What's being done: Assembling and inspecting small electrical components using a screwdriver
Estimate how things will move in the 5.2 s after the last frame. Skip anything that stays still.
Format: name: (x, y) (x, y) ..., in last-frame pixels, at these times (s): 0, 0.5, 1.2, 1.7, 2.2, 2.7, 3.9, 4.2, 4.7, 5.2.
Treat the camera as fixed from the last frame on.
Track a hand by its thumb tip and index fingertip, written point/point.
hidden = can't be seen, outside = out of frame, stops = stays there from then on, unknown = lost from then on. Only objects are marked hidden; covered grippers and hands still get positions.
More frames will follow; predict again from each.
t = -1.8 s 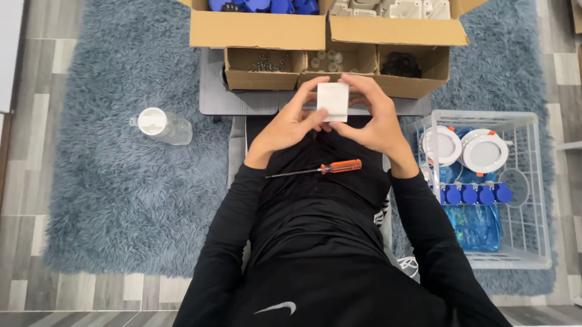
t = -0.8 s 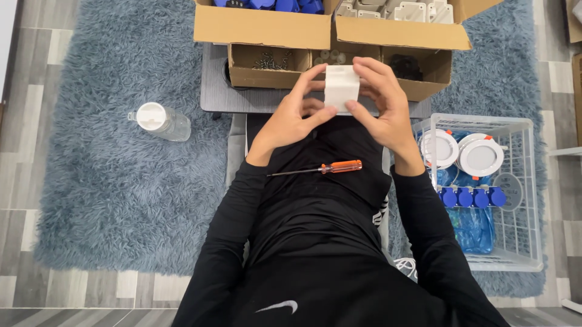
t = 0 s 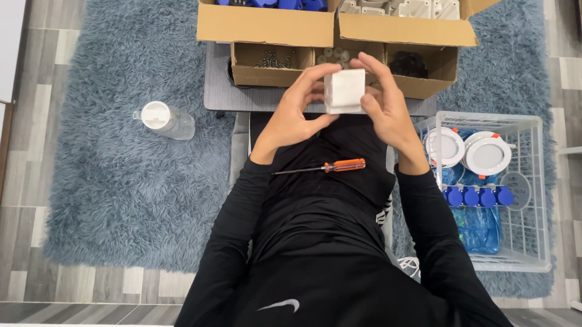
white socket with blue lid: hidden hidden hidden hidden hidden (438, 220) (438, 220) (438, 220) (455, 217) (378, 104)
left hand: (333, 120)/(338, 70) (330, 115)/(337, 84) (350, 123)/(354, 99) (383, 163)/(397, 143) (371, 284)/(394, 275) (396, 305)/(425, 305) outside (404, 318)/outside (419, 276)/(452, 255) (365, 126)/(361, 78)
right hand: (360, 98)/(362, 56) (345, 103)/(347, 63) unknown

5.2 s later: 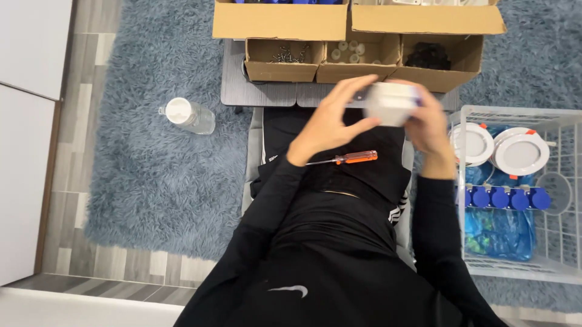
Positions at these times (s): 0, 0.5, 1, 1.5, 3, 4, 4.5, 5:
white socket with blue lid: (392, 103) (321, 97) stops
orange-handled screwdriver: (339, 160) (339, 160) (339, 160) (339, 160) (339, 160) (339, 160) (332, 156) (392, 122)
left hand: (380, 125)/(375, 76) (324, 106)/(324, 80) (324, 96)/(321, 84) (319, 94)/(326, 81) (328, 92)/(325, 86) (343, 102)/(334, 86) (343, 103)/(334, 88) (337, 105)/(332, 89)
right hand: (406, 117)/(397, 82) (319, 111)/(327, 79) (322, 108)/(328, 80) (320, 108)/(328, 80) (320, 109)/(328, 81) (334, 117)/(345, 87) (348, 161)/(346, 149) (421, 122)/(418, 116)

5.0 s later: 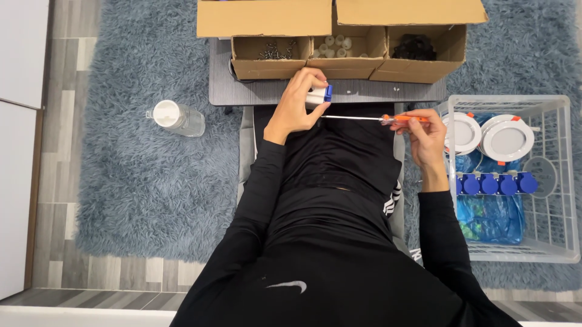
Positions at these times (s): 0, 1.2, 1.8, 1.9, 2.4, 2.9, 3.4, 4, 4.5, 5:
orange-handled screwdriver: (386, 119) (390, 116) (390, 116) (390, 115) (388, 116) (390, 116) (389, 117) (391, 114) (394, 110) (398, 106)
right hand: (414, 119)/(411, 113) (413, 118)/(410, 112) (412, 114)/(411, 108) (409, 117)/(413, 108) (410, 114)/(410, 108) (416, 111)/(411, 108) (415, 109)/(407, 107) (416, 108)/(410, 108) (419, 103)/(412, 101) (412, 110)/(418, 97)

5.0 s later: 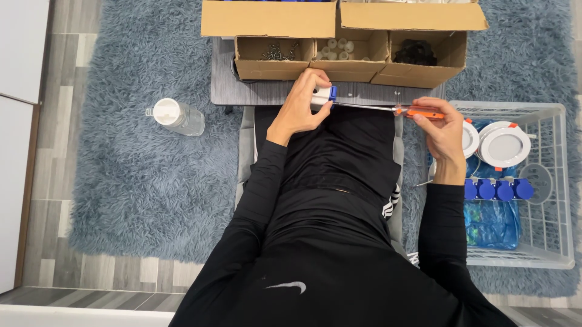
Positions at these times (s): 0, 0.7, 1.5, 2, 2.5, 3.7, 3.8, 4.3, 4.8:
left hand: (333, 105)/(329, 87) (333, 107)/(329, 87) (334, 106)/(328, 86) (336, 103)/(328, 85) (338, 101)/(330, 83) (330, 112)/(329, 81) (328, 113)/(331, 82) (327, 121)/(331, 98) (335, 109)/(331, 100)
right hand: (413, 114)/(420, 101) (420, 110)/(413, 108) (415, 120)/(420, 112) (417, 115)/(420, 101) (431, 115)/(429, 108) (435, 111)/(431, 102) (436, 109)/(432, 102) (434, 111)/(429, 107) (428, 113)/(423, 109)

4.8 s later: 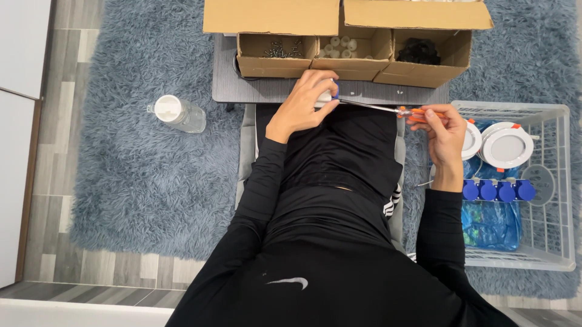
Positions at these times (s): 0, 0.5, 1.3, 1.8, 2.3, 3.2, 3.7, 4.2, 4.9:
white socket with blue lid: (326, 95) (325, 96) (326, 94) (327, 89) (328, 82) (325, 89) (327, 89) (329, 74) (327, 78)
orange-handled screwdriver: (402, 112) (398, 115) (397, 112) (394, 112) (396, 108) (392, 117) (394, 114) (397, 99) (401, 96)
left hand: (337, 105)/(333, 96) (337, 99)/(336, 91) (337, 94)/(338, 85) (338, 86)/(339, 78) (339, 84)/(339, 79) (333, 92)/(333, 88) (333, 94)/(336, 83) (334, 84)/(340, 69) (335, 85)/(337, 71)
right hand: (431, 111)/(426, 107) (427, 108)/(416, 109) (411, 118)/(418, 106) (411, 112)/(413, 103) (410, 110)/(413, 99) (408, 117)/(402, 116) (413, 106)/(406, 107) (425, 90)/(414, 91) (426, 88)/(418, 88)

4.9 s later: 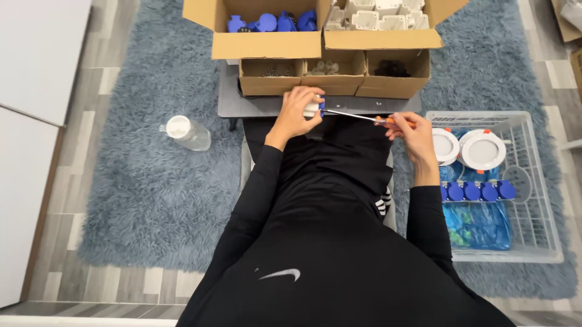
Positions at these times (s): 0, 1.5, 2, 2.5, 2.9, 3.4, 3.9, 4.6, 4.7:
orange-handled screwdriver: (378, 121) (381, 116) (381, 115) (381, 116) (382, 113) (386, 112) (389, 109) (388, 102) (387, 102)
left hand: (321, 114)/(322, 102) (323, 111)/(322, 102) (323, 111)/(322, 101) (323, 110)/(322, 100) (320, 107)/(322, 97) (324, 105)/(324, 97) (309, 76)/(306, 76) (318, 113)/(321, 87) (318, 113)/(321, 87)
right hand: (397, 113)/(392, 114) (398, 115)/(397, 107) (401, 111)/(396, 108) (402, 109)/(395, 110) (397, 114)/(398, 108) (405, 110)/(401, 109) (410, 107)/(404, 105) (411, 105)/(408, 98) (411, 104)/(408, 98)

